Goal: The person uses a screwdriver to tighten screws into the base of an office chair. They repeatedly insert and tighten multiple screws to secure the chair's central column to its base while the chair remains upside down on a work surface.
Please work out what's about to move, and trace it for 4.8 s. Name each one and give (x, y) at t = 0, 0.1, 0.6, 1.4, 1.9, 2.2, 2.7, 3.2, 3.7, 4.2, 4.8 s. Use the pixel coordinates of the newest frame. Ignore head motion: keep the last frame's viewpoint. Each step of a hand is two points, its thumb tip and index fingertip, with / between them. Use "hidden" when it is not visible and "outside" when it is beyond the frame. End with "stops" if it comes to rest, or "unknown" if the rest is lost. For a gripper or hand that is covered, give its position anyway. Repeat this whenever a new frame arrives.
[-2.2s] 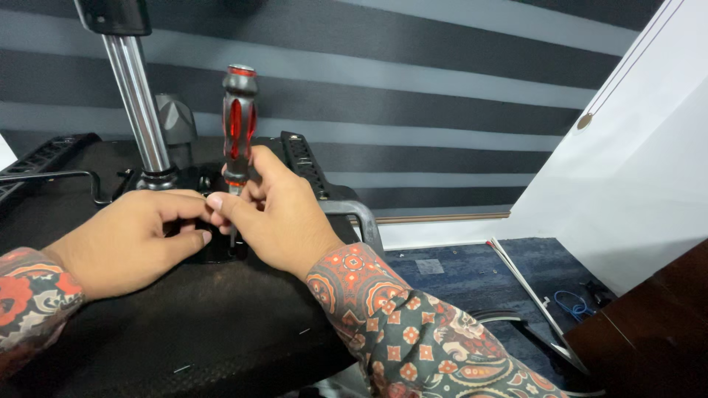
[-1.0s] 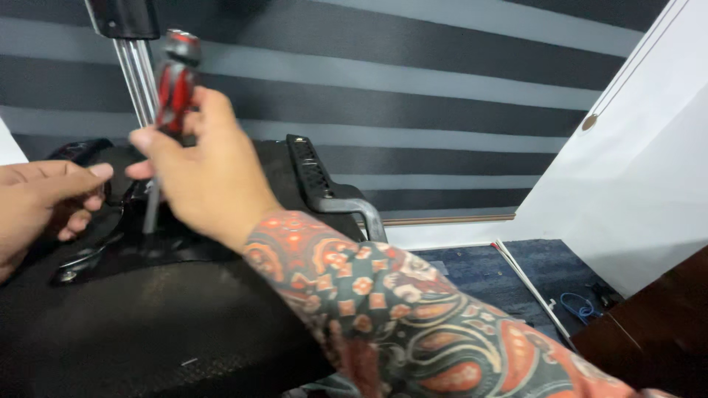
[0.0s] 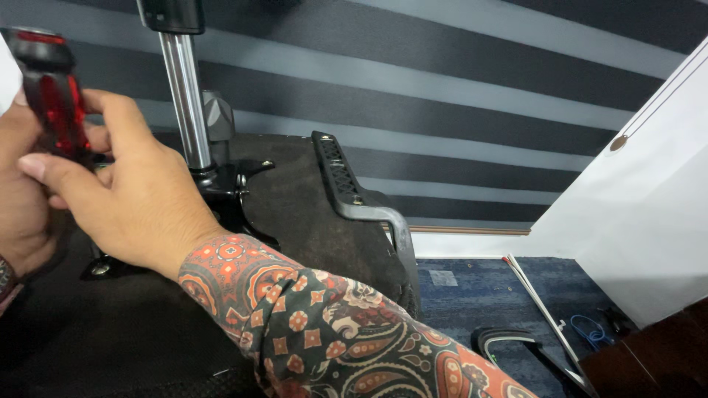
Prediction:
red and black screwdriver: (71, 144) (55, 148) (59, 147) (83, 146) (71, 153) (71, 158) (69, 155) (63, 159) (68, 155) (72, 154) (76, 155)
left hand: (28, 114)/(93, 133) (38, 109)/(90, 131) (32, 105)/(99, 119) (67, 118)/(112, 126) (64, 114)/(102, 121) (67, 117)/(100, 141) (59, 121)/(93, 132) (65, 125)/(101, 135) (58, 112)/(109, 131) stops
right hand: (33, 170)/(87, 112) (21, 173)/(72, 115) (35, 182)/(66, 149) (65, 175)/(93, 159) (41, 189)/(77, 148) (59, 237)/(104, 228) (59, 244)/(87, 220) (68, 246)/(97, 227) (68, 250)/(104, 234) (70, 239)/(102, 231) (82, 240)/(116, 234)

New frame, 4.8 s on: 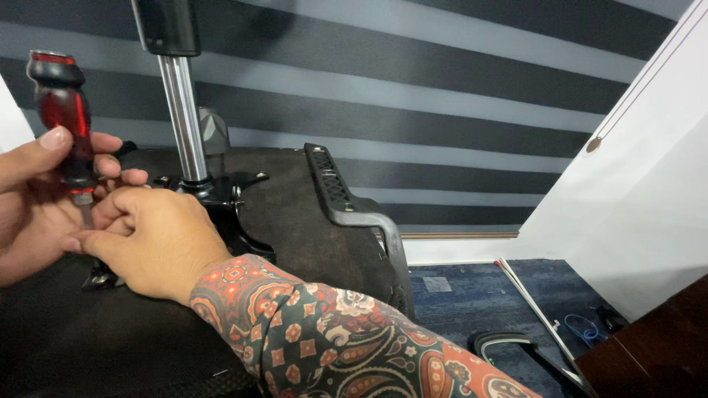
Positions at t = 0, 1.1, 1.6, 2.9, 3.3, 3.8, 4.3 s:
red and black screwdriver: (77, 171) (100, 159) (152, 149) (127, 179) (117, 199) (114, 196) (112, 230)
left hand: (61, 134)/(112, 148) (119, 151)/(128, 156) (97, 153)/(139, 177) (88, 275)/(96, 271) (101, 286)/(84, 284) (82, 292)/(81, 285) (78, 290)/(74, 282)
right hand: (83, 252)/(115, 246) (134, 162)/(149, 180) (148, 98)/(173, 102) (58, 106)/(79, 38) (92, 136)/(115, 98) (75, 116)/(114, 85) (69, 164)/(91, 153)

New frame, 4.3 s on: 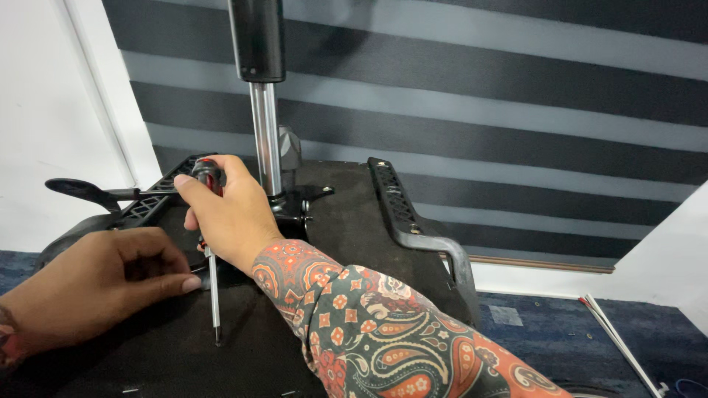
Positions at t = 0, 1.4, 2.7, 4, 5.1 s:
red and black screwdriver: (208, 238) (222, 238) (208, 247) (211, 246) (199, 227)
left hand: (178, 289)/(175, 281) (189, 285)/(190, 274) (169, 294)/(167, 283) (163, 292)/(166, 279) (169, 290)/(167, 281)
right hand: (181, 181)/(195, 171) (198, 179)/(213, 169) (191, 183)/(211, 172) (198, 178)/(219, 169) (198, 161)/(232, 141)

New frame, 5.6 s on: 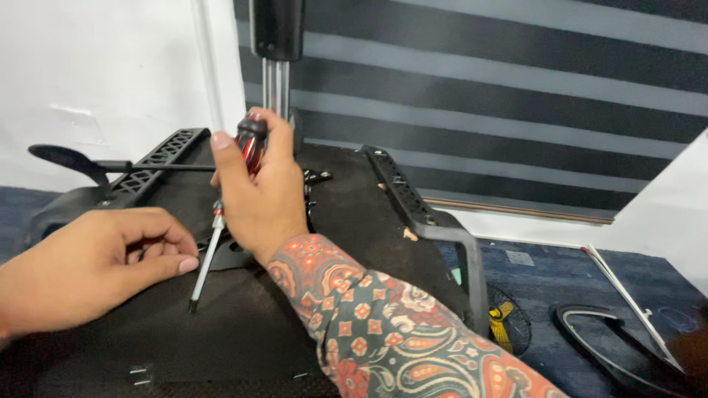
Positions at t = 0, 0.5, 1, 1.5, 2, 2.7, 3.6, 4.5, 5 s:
red and black screwdriver: (223, 201) (216, 160) (225, 183) (216, 177) (223, 177) (226, 167) (186, 161) (182, 154) (173, 151)
small silver screw: hidden hidden hidden hidden (204, 269) (197, 263) (179, 274) (183, 267) (190, 265)
left hand: (189, 267)/(181, 263) (204, 272)/(199, 265) (204, 276)/(202, 268) (199, 271)/(198, 265) (203, 273)/(212, 264) (195, 277)/(193, 260) (179, 245)/(191, 243) (184, 246)/(187, 247) (183, 242)/(200, 235)
right hand: (218, 139)/(247, 116) (194, 93)/(225, 58) (214, 120)/(246, 90) (190, 116)/(245, 71) (206, 132)/(230, 107) (222, 114)/(240, 108) (169, 115)/(192, 85) (153, 125)/(179, 85) (150, 164)/(167, 169)

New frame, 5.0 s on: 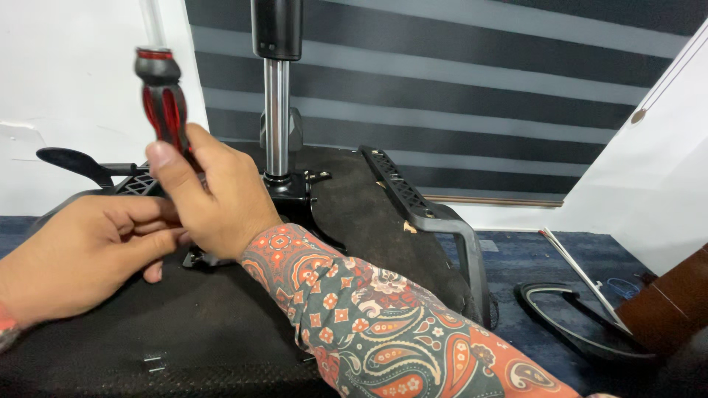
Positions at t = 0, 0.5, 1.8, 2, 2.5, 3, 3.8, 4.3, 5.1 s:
red and black screwdriver: (174, 149) (168, 158) (182, 151) (195, 149) (169, 142) (171, 139) (171, 142) (167, 142) (175, 140)
left hand: (183, 239)/(198, 232) (176, 228)/(174, 224) (176, 229)/(187, 218) (185, 234)/(199, 215) (184, 237)/(184, 221) (177, 220)/(193, 204) (183, 220)/(195, 207) (174, 220)/(183, 211) (176, 218)/(183, 212)
right hand: (161, 159)/(171, 165) (145, 193)/(170, 185) (158, 199)/(175, 204) (171, 183)/(176, 196) (166, 190)/(187, 185) (168, 180)/(180, 179) (167, 187)/(173, 186) (166, 196)/(177, 187) (175, 180)/(183, 182)

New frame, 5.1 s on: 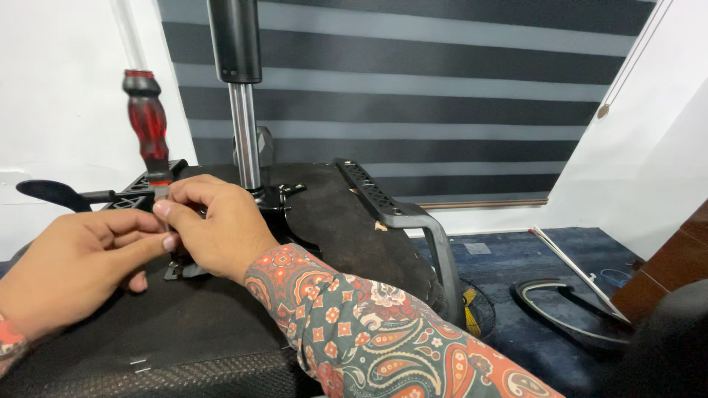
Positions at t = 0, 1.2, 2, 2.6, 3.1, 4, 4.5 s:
red and black screwdriver: (157, 168) (171, 170) (149, 170) (136, 176) (201, 154) (196, 179) (198, 164)
left hand: (163, 243)/(170, 238) (171, 254)/(168, 247) (174, 252)/(172, 246) (169, 244)/(164, 243) (172, 265)/(176, 260) (172, 250)/(170, 254) (173, 249)/(175, 240)
right hand: (157, 206)/(167, 207) (159, 204)/(173, 206) (162, 208)/(168, 203) (149, 216)/(162, 213) (195, 190)/(199, 190) (218, 208)/(208, 193) (206, 172)/(204, 189)

